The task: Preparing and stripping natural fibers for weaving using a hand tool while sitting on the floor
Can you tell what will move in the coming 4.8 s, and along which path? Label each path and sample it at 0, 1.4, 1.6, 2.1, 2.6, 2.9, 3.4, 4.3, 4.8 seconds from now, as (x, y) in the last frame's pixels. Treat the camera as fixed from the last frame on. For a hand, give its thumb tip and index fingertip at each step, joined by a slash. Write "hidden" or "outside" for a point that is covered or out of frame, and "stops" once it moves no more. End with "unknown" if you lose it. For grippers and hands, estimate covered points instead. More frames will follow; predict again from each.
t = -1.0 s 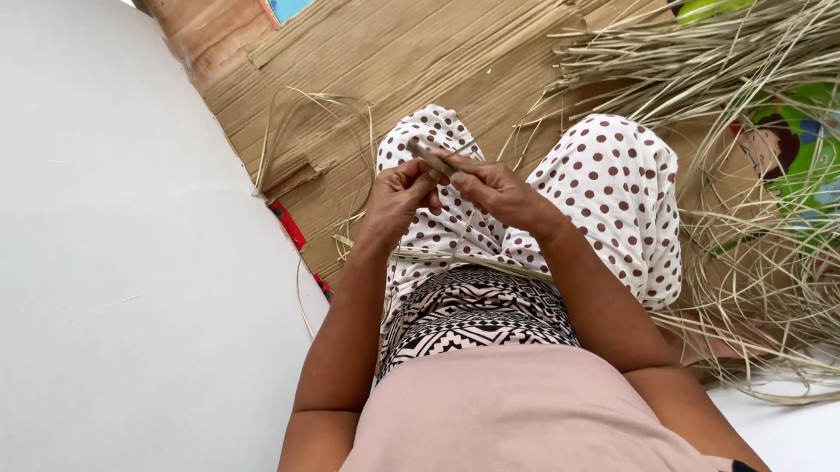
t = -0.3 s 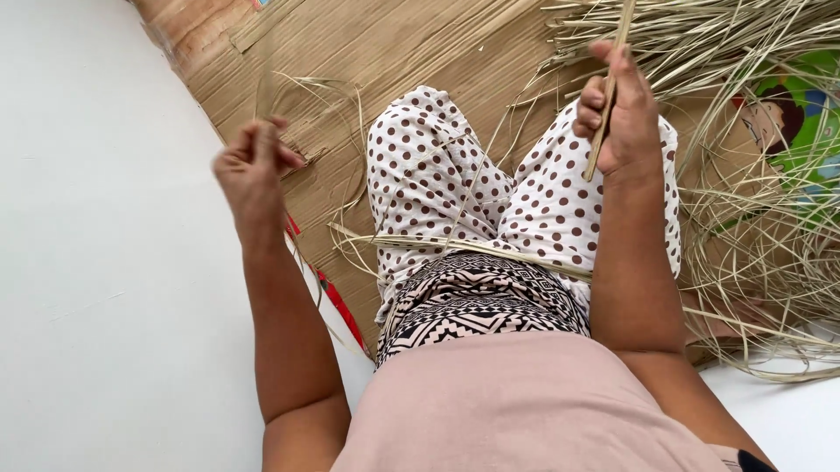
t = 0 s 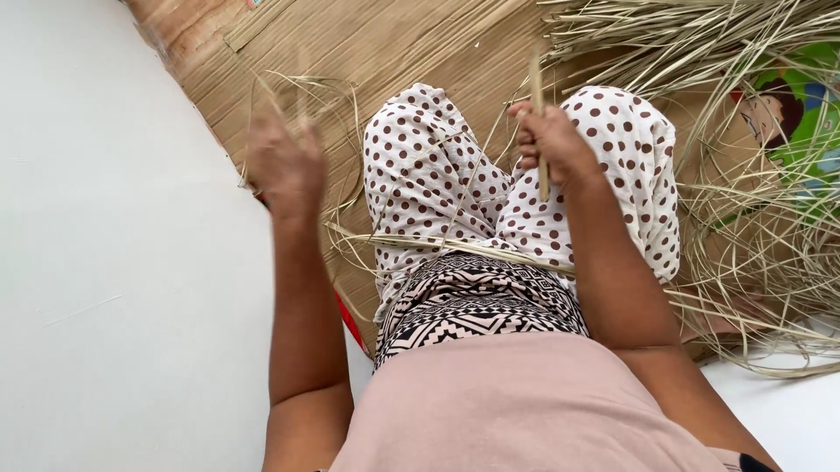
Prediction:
flat bamboo scraping tool: (539, 127) (479, 129) (500, 132) (458, 124) (489, 140) (515, 129) (499, 139) (478, 116) (505, 107)
long thin fiber strip: (299, 115) (435, 151) (415, 151) (444, 132) (444, 136) (418, 138) (375, 122) (439, 141) (391, 144)
left hand: (312, 124)/(288, 117) (410, 178)/(418, 178) (351, 187)/(359, 189) (447, 139)/(454, 135) (426, 148)/(432, 151) (377, 157)/(383, 159) (367, 137)/(374, 141) (415, 152)/(421, 156) (326, 185)/(328, 182)
right hand: (521, 109)/(511, 110) (473, 110)/(482, 139) (491, 99)/(491, 136) (454, 120)/(461, 149) (479, 110)/(481, 138) (508, 96)/(504, 125) (489, 108)/(470, 131) (476, 116)/(466, 84) (496, 97)/(503, 67)

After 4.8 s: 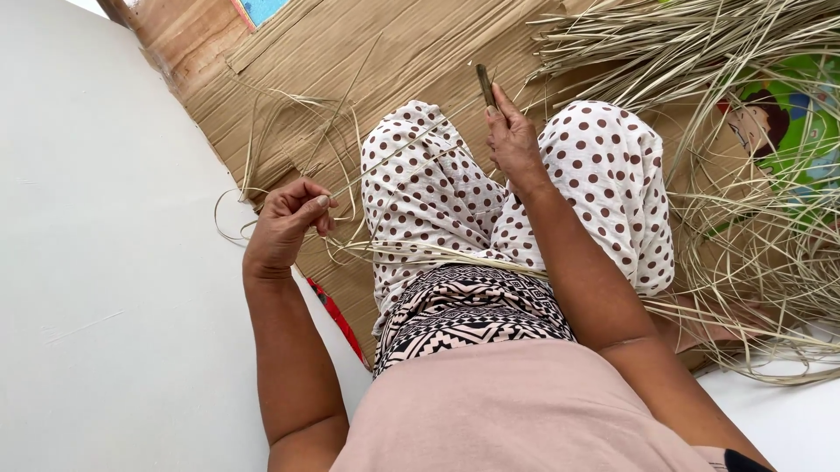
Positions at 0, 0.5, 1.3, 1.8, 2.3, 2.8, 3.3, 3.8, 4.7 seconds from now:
flat bamboo scraping tool: (497, 121) (498, 124) (509, 137) (446, 173) (459, 153) (477, 144) (483, 141) (475, 136) (454, 142)
long thin fiber strip: (387, 159) (373, 148) (402, 112) (398, 133) (429, 158) (446, 145) (448, 145) (457, 139) (445, 149)
left hand: (324, 199)/(326, 196) (290, 192)/(290, 187) (438, 155)/(435, 154) (397, 135)/(404, 142) (412, 172)/(414, 179) (424, 165)/(411, 142) (433, 155)/(442, 156) (445, 143)/(449, 141) (437, 160)/(441, 157)
right hand: (489, 111)/(495, 82) (490, 112)/(501, 86) (505, 109)/(496, 117) (443, 163)/(446, 178) (454, 130)/(459, 157) (470, 114)/(474, 144) (481, 110)/(477, 140) (471, 117)/(472, 140) (446, 133)/(454, 159)

